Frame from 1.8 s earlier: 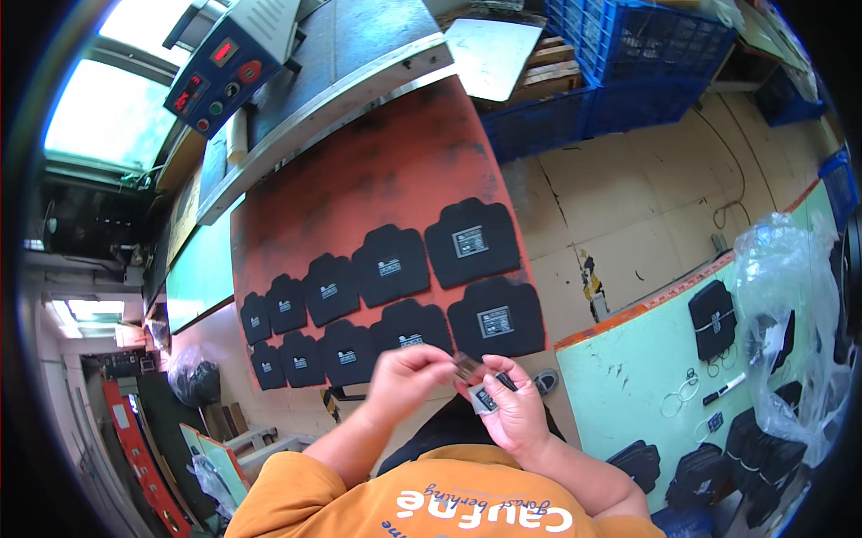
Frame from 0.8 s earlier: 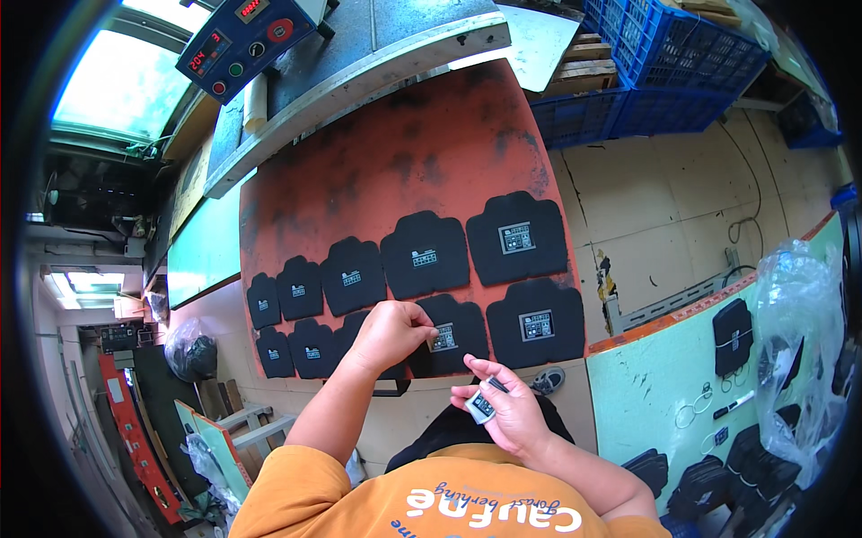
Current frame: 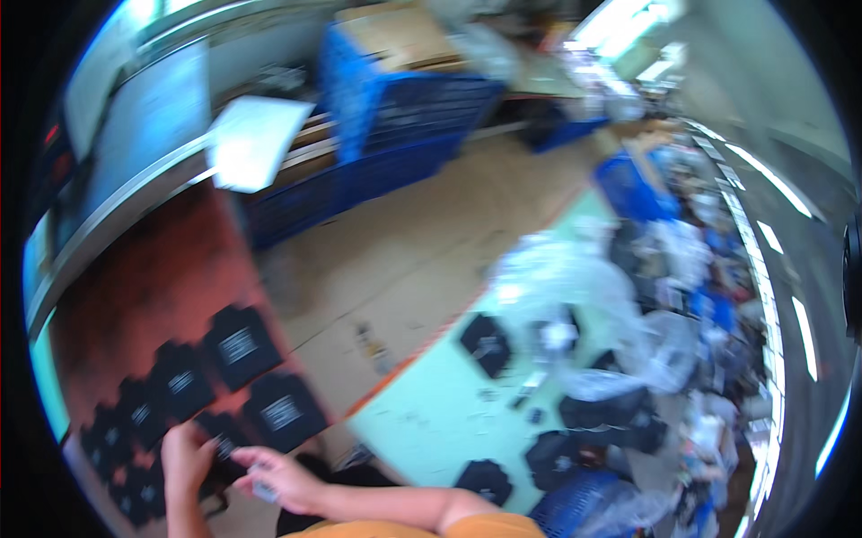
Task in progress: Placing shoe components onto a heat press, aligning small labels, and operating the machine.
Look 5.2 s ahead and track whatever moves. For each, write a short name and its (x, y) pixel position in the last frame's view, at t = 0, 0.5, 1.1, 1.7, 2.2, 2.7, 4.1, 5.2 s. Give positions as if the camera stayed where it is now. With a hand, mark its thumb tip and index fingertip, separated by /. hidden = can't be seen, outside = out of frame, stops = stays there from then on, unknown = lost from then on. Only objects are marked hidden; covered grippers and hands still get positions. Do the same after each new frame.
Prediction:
stack of small transfer labels: (265, 488) (285, 470) (245, 469) (231, 425) (231, 424) (223, 421) (190, 447) (182, 445)
small clear printed label: hidden hidden (217, 437) (196, 377) (196, 377) (196, 377) (189, 375) (189, 375)
left hand: (213, 447)/(203, 442) (251, 449)/(250, 449) (206, 431)/(204, 432) (189, 371)/(187, 368) (188, 371)/(186, 367) (190, 372)/(186, 367) (149, 407)/(148, 407) (149, 406)/(146, 405)
right hand: (253, 471)/(238, 451) (281, 450)/(269, 428) (238, 449)/(233, 440) (228, 409)/(222, 393) (225, 410)/(220, 393) (217, 407)/(209, 389) (183, 433)/(177, 419) (175, 433)/(166, 420)

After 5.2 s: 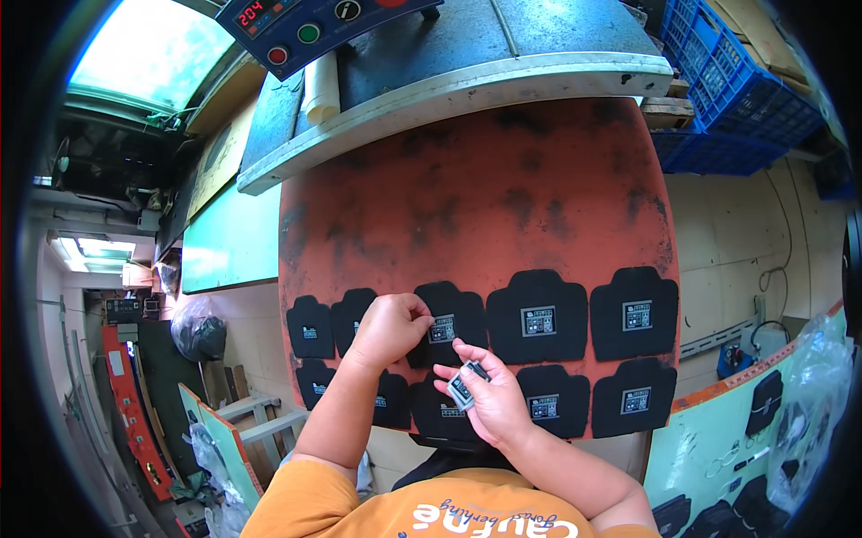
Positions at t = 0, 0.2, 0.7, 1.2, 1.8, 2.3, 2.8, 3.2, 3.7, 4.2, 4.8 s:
stack of small transfer labels: (466, 385) (473, 393) (483, 454) (488, 457) (489, 457) (481, 456) (477, 456) (477, 455) (478, 453) (473, 465) (421, 457)
small clear printed label: hidden hidden (433, 408) (451, 405) stops
small clear printed label: hidden hidden hidden hidden hidden hidden hidden hidden hidden (459, 448) (378, 405)
left hand: (429, 320)/(423, 316) (432, 338)/(423, 328) (423, 403)/(422, 403) (439, 394)/(437, 391) (440, 394)/(439, 391) (441, 394)/(438, 390) (439, 394)/(437, 388) (438, 392)/(437, 389) (441, 393)/(439, 391) (442, 440)/(435, 434) (367, 398)/(366, 399)
right hand: (463, 369)/(457, 350) (474, 377)/(468, 357) (480, 435)/(475, 423) (483, 443)/(479, 428) (483, 443)/(478, 428) (475, 442)/(469, 425) (469, 442)/(461, 426) (469, 441)/(461, 425) (470, 440)/(463, 424) (470, 453)/(464, 438) (416, 445)/(411, 432)

